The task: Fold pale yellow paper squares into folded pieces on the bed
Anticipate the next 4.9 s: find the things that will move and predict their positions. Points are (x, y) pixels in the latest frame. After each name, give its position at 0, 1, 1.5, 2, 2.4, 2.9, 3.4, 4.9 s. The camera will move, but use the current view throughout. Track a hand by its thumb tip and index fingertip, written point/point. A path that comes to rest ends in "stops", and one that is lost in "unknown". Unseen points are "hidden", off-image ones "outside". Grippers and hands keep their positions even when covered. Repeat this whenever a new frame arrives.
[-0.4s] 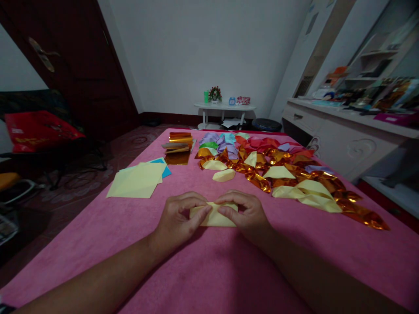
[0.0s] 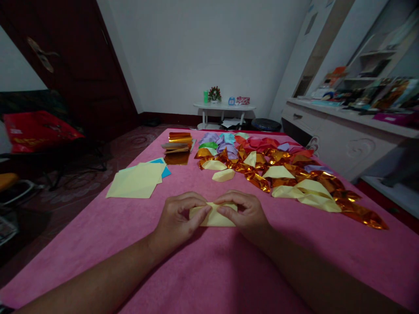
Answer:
pale yellow paper square: (215, 215) (214, 216) (214, 216) (214, 215) (215, 216) (216, 213) (216, 209) (203, 217)
left hand: (208, 207)/(211, 212) (208, 208)/(210, 214) (208, 209)/(210, 214) (208, 207)/(210, 213) (208, 207)/(211, 213) (208, 205)/(211, 210) (202, 198)/(204, 202) (191, 192)/(194, 193)
right hand: (218, 208)/(214, 205) (218, 209)/(214, 205) (218, 209)/(213, 204) (218, 209)/(213, 205) (218, 208)/(215, 205) (219, 206)/(219, 210) (225, 197)/(228, 199) (220, 199)/(226, 200)

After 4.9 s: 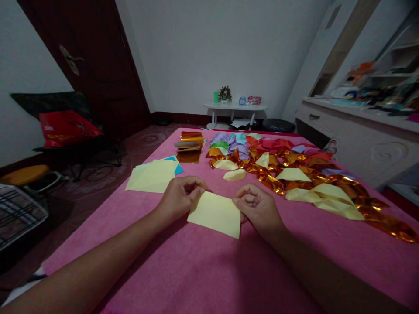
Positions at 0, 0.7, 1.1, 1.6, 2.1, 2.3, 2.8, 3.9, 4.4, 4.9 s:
pale yellow paper square: (215, 214) (212, 220) (213, 223) (207, 217) (208, 218) (210, 220) (213, 211) (225, 187) (210, 200) (216, 205)
left hand: (205, 190)/(207, 190) (209, 195)/(210, 197) (218, 205)/(213, 200) (205, 195)/(200, 193) (205, 196)/(199, 193) (205, 202)/(202, 193) (207, 195)/(204, 196) (217, 183)/(214, 196) (207, 182)/(202, 189) (215, 189)/(207, 195)
right hand: (233, 198)/(239, 199) (229, 214)/(220, 214) (230, 215)/(220, 213) (224, 216)/(213, 213) (241, 239)/(220, 230) (253, 245)/(231, 238) (222, 202)/(226, 211) (229, 207)/(228, 213) (240, 194)/(228, 180) (228, 210)/(219, 213)

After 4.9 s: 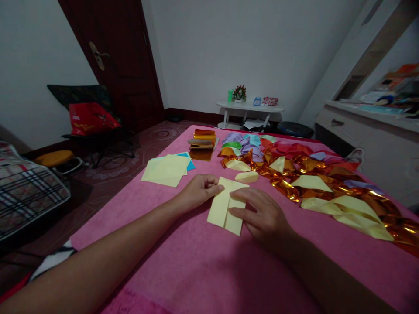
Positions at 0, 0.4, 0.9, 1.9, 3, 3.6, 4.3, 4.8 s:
pale yellow paper square: (228, 205) (226, 198) (226, 203) (223, 207) (224, 202) (223, 199) (222, 196) (219, 193)
left hand: (228, 188)/(219, 194) (218, 187)/(215, 175) (217, 215)/(225, 203) (220, 228)/(232, 221) (221, 209)/(216, 216) (220, 203)/(216, 211) (217, 192)/(211, 201) (215, 186)/(209, 194)
right hand: (240, 211)/(231, 213) (253, 202)/(240, 202) (244, 215)/(230, 215) (246, 219)/(233, 218) (244, 214)/(240, 210) (237, 224)/(221, 212) (232, 223)/(217, 200) (231, 211)/(218, 199)

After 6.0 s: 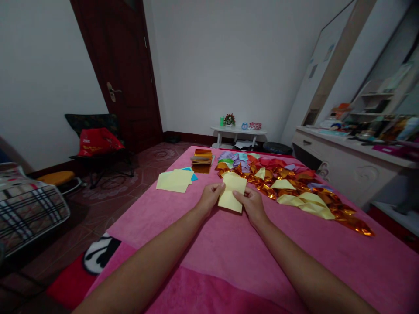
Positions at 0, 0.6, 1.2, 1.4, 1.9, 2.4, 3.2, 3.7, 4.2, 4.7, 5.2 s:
left hand: (228, 185)/(229, 192) (227, 186)/(230, 190) (229, 189)/(226, 179) (227, 188)/(228, 183) (232, 190)/(225, 175) (226, 188)/(227, 182) (219, 181)/(218, 180) (223, 185)/(219, 176) (223, 189)/(220, 178) (220, 184)/(215, 176) (224, 190)/(223, 186)
right hand: (234, 192)/(233, 187) (240, 191)/(238, 184) (239, 191)/(237, 190) (245, 189)/(239, 186) (235, 194)/(232, 188) (238, 191)/(239, 182) (240, 193)/(240, 182) (238, 190)/(237, 189) (241, 187)/(238, 188) (243, 188)/(245, 183) (243, 187)/(243, 184)

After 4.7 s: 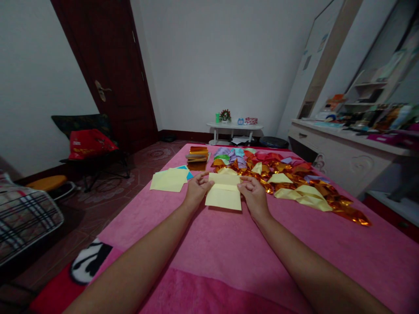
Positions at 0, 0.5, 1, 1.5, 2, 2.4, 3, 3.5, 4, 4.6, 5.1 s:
pale yellow paper square: (224, 192) (227, 195) (235, 222) (223, 182) (227, 182) (227, 185) (230, 189) (225, 190) (231, 207) stops
left hand: (215, 181)/(210, 173) (219, 187)/(219, 183) (229, 207)/(228, 210) (223, 188)/(220, 181) (213, 178)/(216, 181) (222, 185)/(223, 183) (221, 184)/(221, 176) (221, 186)/(220, 186) (228, 197)/(229, 185) (220, 201)/(229, 193) (207, 205)/(228, 201)
right hand: (239, 184)/(241, 179) (239, 183)/(239, 180) (228, 195)/(227, 187) (235, 184)/(234, 176) (229, 192)/(232, 179) (233, 187)/(230, 184) (238, 184)/(239, 187) (241, 183)/(238, 187) (241, 197)/(245, 192) (249, 210)/(237, 206) (254, 224)/(237, 208)

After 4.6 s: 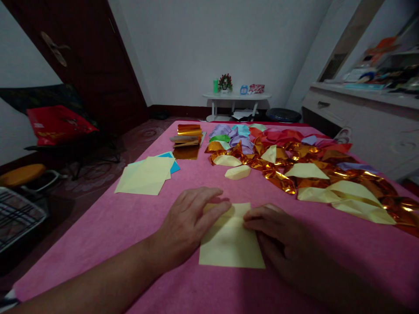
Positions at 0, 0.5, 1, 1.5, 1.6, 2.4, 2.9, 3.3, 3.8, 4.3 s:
pale yellow paper square: (230, 235) (228, 232) (227, 218) (228, 217) (227, 218) (227, 219) (227, 219) (227, 218) (224, 213) (229, 194)
left hand: (215, 219)/(229, 206) (194, 223)/(227, 218) (215, 257)/(226, 224) (216, 222)/(212, 228) (214, 231)/(211, 229) (214, 225)/(203, 235) (210, 221)/(201, 226) (213, 224)/(211, 194) (219, 219)/(213, 207) (220, 190)/(214, 184)
right hand: (261, 232)/(242, 226) (269, 254)/(242, 230) (255, 228)/(245, 228) (250, 220)/(247, 227) (251, 224)/(252, 231) (250, 221)/(252, 233) (250, 223)/(257, 231) (248, 222)/(247, 201) (232, 216)/(242, 215) (243, 197)/(247, 203)

